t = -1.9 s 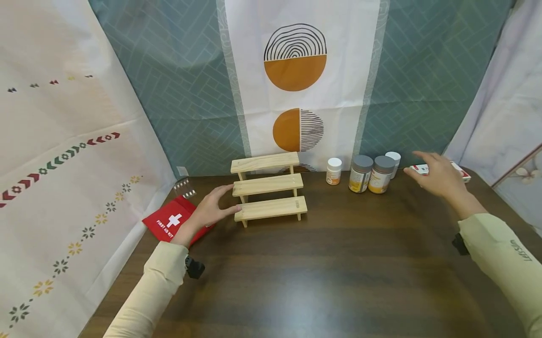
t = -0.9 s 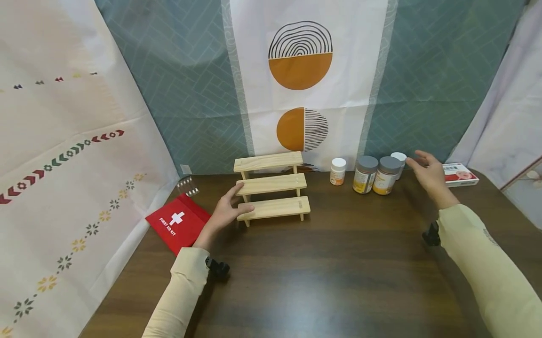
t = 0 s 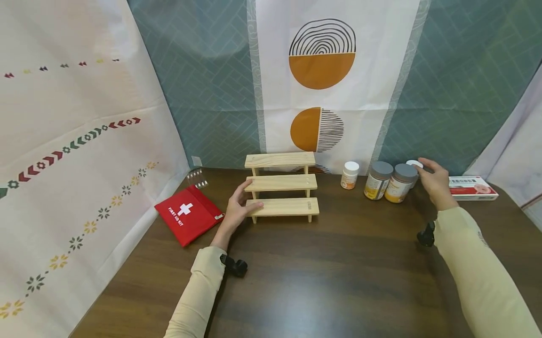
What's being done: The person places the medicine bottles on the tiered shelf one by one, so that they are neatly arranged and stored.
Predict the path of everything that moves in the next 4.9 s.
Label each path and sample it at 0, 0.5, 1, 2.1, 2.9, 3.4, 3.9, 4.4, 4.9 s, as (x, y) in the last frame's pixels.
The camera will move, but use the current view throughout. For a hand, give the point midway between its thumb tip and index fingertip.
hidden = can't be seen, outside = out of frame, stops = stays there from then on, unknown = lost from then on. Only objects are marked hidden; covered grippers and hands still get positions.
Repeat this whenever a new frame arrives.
white pill bottle with orange label: (412, 171) (413, 171) (413, 172) (428, 153) (402, 135) (357, 131) (317, 133) (285, 137) (268, 148)
right hand: (415, 161) (416, 164) (416, 166) (430, 140) (403, 121) (358, 118) (316, 120) (282, 126) (265, 137)

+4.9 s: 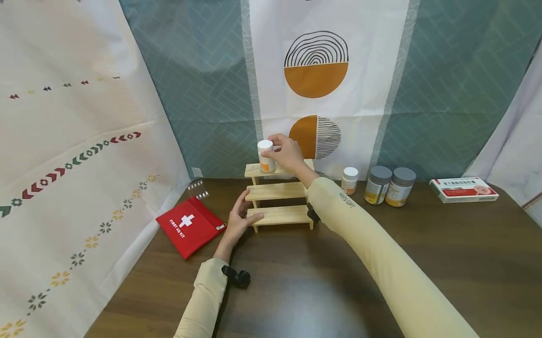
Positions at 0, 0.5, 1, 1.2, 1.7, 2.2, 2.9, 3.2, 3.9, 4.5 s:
right hand: (263, 145) (261, 148) (261, 149) (263, 151) (276, 154) (295, 153) (329, 150) (349, 149) (388, 149) (412, 153)

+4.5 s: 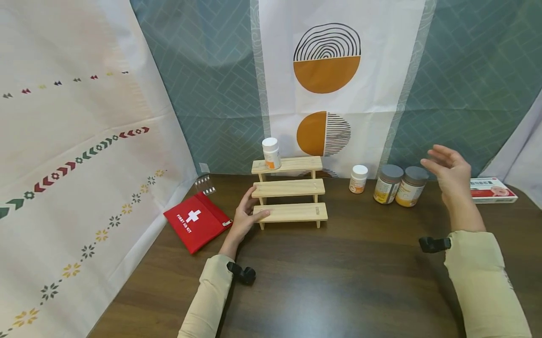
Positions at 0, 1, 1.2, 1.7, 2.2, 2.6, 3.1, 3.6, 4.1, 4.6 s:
gray-lidded jar with orange and white label: (412, 187) (412, 187) (412, 187) (410, 187) (410, 187) (414, 186) (421, 182) (430, 168) (425, 152) (406, 136)
right hand: (426, 152) (415, 165) (414, 167) (410, 171) (407, 171) (412, 170) (420, 166) (431, 150) (430, 131) (411, 116)

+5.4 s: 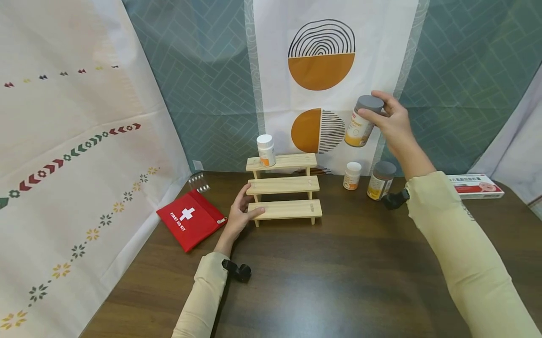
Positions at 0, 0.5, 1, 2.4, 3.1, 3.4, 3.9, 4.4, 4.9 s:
gray-lidded jar with orange and white label: (362, 121) (340, 123) (322, 133) (300, 138) (294, 147) (292, 150) (291, 151) (297, 147) (297, 146)
right hand: (364, 100) (340, 102) (320, 113) (297, 121) (288, 130) (287, 133) (286, 133) (291, 130) (292, 129)

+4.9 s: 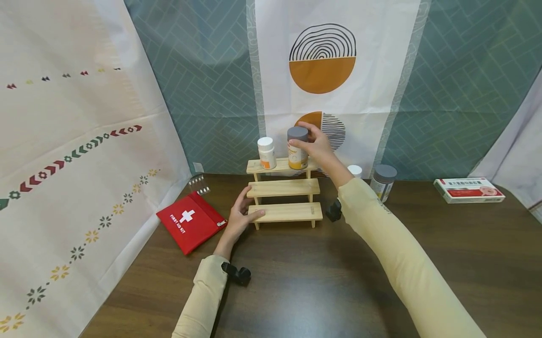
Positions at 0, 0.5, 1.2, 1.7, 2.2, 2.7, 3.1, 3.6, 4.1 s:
right hand: (292, 131) (293, 132) (308, 135) (336, 136) (368, 135) (387, 143) (389, 148) (387, 152) (387, 156)

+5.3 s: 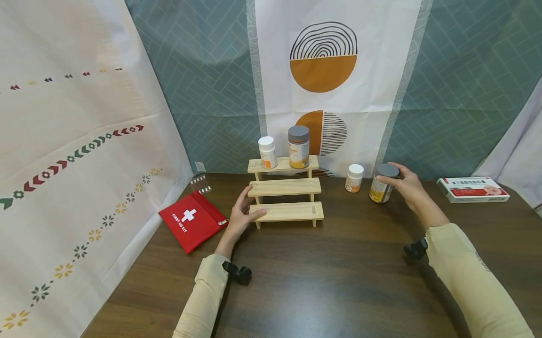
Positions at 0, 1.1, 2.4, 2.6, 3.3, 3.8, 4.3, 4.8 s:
gray-lidded jar with yellow label: (384, 183) (389, 166) (326, 149) (313, 152) (279, 161) (272, 172) stops
right hand: (383, 168) (389, 150) (325, 133) (310, 136) (276, 147) (267, 159) stops

